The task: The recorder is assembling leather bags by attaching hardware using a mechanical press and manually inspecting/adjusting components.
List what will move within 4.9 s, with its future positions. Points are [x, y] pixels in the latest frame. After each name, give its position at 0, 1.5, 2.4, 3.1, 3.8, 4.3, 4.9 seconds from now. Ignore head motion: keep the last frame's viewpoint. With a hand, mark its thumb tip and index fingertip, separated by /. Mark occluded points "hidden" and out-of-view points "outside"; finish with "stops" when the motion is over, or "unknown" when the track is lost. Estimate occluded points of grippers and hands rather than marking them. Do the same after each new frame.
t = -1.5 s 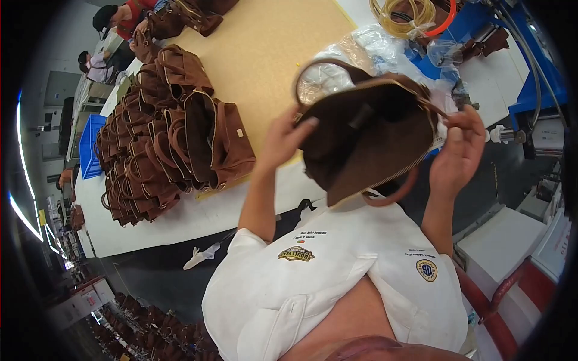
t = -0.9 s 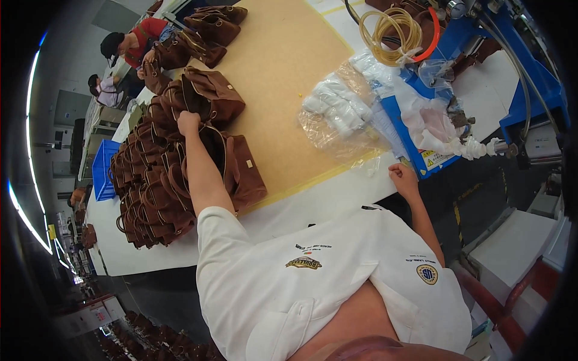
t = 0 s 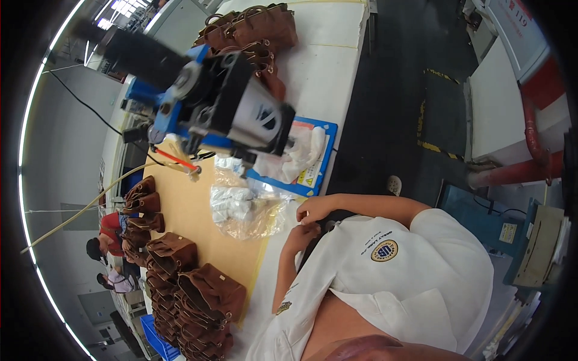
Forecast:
brown leather handbag: hidden [224, 118] [287, 109] [388, 141] [255, 272] [249, 264] [253, 248]
bunch of brown leather handbags: hidden [250, 93] [316, 75] [309, 82] stops
left hand: [317, 229]/[318, 227] [232, 83]/[213, 94] [298, 59]/[283, 57] [368, 153]/[361, 129] [247, 289]/[246, 284] [229, 277]/[237, 272] [236, 255]/[236, 248]
right hand: [305, 222]/[301, 217] [230, 75]/[225, 68] [298, 54]/[291, 47] [357, 56]/[353, 55] [297, 189]/[293, 187] [295, 156]/[294, 152] [298, 163]/[298, 157]

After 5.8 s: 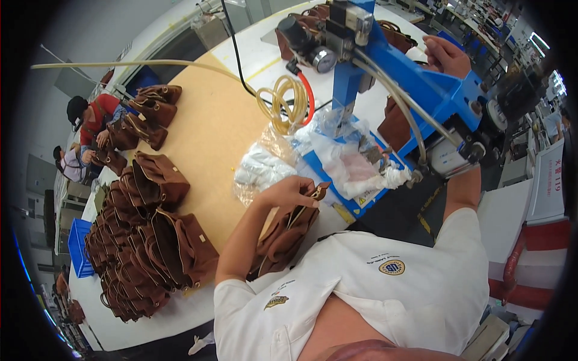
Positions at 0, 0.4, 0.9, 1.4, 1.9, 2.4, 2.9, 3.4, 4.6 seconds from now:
brown leather handbag: [287, 235] [306, 221] [306, 222] [306, 226] [308, 225] [304, 221] stops
left hand: [318, 204]/[308, 197] [324, 182]/[324, 177] [321, 183]/[324, 185] [320, 183]/[324, 186] [333, 184]/[336, 188] [322, 180]/[326, 183] stops
right hand: [431, 45]/[426, 40] outside [370, 4]/outside [418, 51]/[413, 48] [429, 44]/[421, 37] outside [375, 7]/outside [369, 2]/outside outside

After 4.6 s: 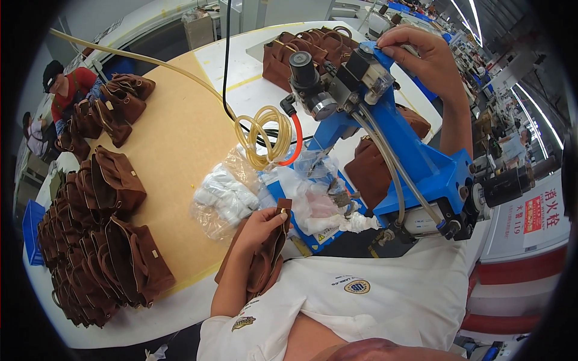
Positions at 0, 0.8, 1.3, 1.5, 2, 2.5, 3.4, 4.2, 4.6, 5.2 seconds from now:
brown leather handbag: [262, 255] [262, 253] [265, 258] [270, 263] [273, 273] [265, 278] [303, 269] [313, 265] [317, 265] [318, 261]
small gold zipper pull: [376, 47] [373, 46] [419, 104] [396, 146] [327, 241] [312, 251] [357, 236] [366, 223] [368, 216] [367, 215]
left hand: [286, 215]/[289, 218] [285, 215]/[289, 217] [289, 222]/[293, 221] [297, 228]/[300, 230] [319, 245]/[320, 248] [310, 247]/[310, 249] [356, 239]/[351, 242] [363, 226]/[365, 228] [368, 224]/[369, 229] [368, 224]/[369, 226]
right hand: [389, 52]/[382, 44] [386, 49]/[377, 43] [424, 112]/[421, 103] [406, 198]/[408, 188] [334, 245]/[336, 238] [317, 255]/[318, 251] [370, 224]/[369, 227] [381, 207]/[373, 207] [379, 203]/[375, 198] [379, 202]/[374, 198]

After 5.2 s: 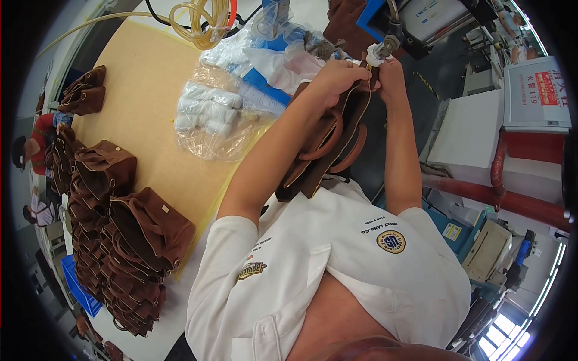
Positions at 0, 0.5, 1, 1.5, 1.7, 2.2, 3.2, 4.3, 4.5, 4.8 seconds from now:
brown leather handbag: [329, 137] [326, 135] [326, 138] [314, 146] [309, 148] [299, 146] [298, 146] [284, 125] [247, 128] [158, 196]
small gold zipper pull: [364, 65] [363, 65] [365, 68] [370, 112] [363, 112] [340, 106] [334, 111] hidden hidden hidden
left hand: [369, 74]/[371, 78] [369, 75]/[371, 80] [367, 76]/[370, 81] [362, 122]/[355, 115] [354, 122]/[347, 115] [336, 116]/[329, 109] [326, 122]/[322, 111] [301, 166]/[292, 146] [247, 168]/[237, 164] [145, 218]/[142, 220]
right hand: [374, 53]/[366, 49] [371, 53]/[364, 49] [374, 54]/[366, 52] [385, 86]/[373, 93] [376, 83]/[363, 92] [342, 111]/[338, 93] [342, 114]/[341, 101] [318, 76]/[323, 70] [296, 84]/[299, 76] [291, 112]/[290, 108]

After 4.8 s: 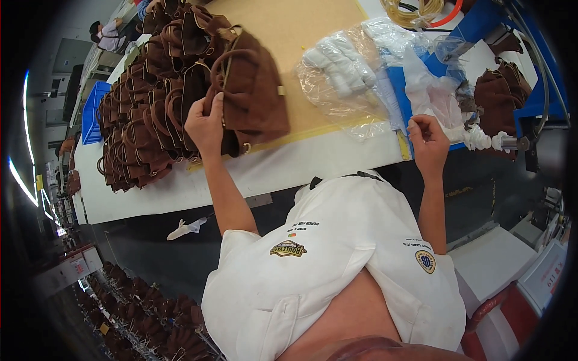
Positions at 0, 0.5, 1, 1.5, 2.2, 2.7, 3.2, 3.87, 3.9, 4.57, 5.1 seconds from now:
brown leather handbag: hidden hidden [541, 114] [537, 107] [531, 93] [544, 182] [462, 233] [354, 143] [353, 142] [350, 135] [366, 143]
left hand: [223, 96]/[217, 96] [249, 86]/[246, 63] [306, 104]/[306, 100] [351, 125]/[345, 126] [494, 250]/[504, 244] unknown
right hand: [412, 124]/[413, 121] [396, 149]/[396, 145] [508, 137]/[510, 136] [522, 93]/[516, 88] [553, 102]/[549, 101] unknown

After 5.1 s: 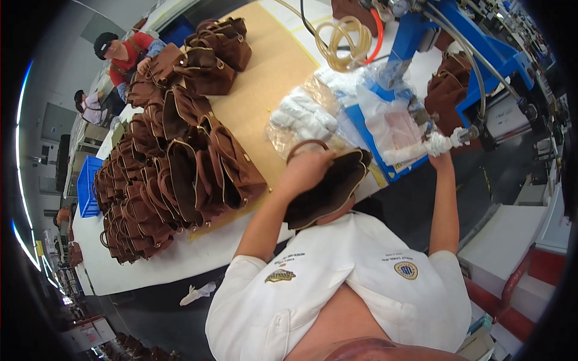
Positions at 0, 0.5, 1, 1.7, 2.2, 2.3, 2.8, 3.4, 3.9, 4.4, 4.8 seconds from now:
left hand: [314, 169]/[315, 161] [332, 165]/[341, 148] [345, 151]/[345, 147] [354, 147]/[350, 146] [364, 141]/[362, 146] [363, 141]/[361, 146] [357, 143]/[362, 143] [360, 146]/[360, 151] [354, 145]/[356, 148] stops
right hand: [407, 127]/[406, 117] [459, 1]/outside outside outside outside outside outside outside stops

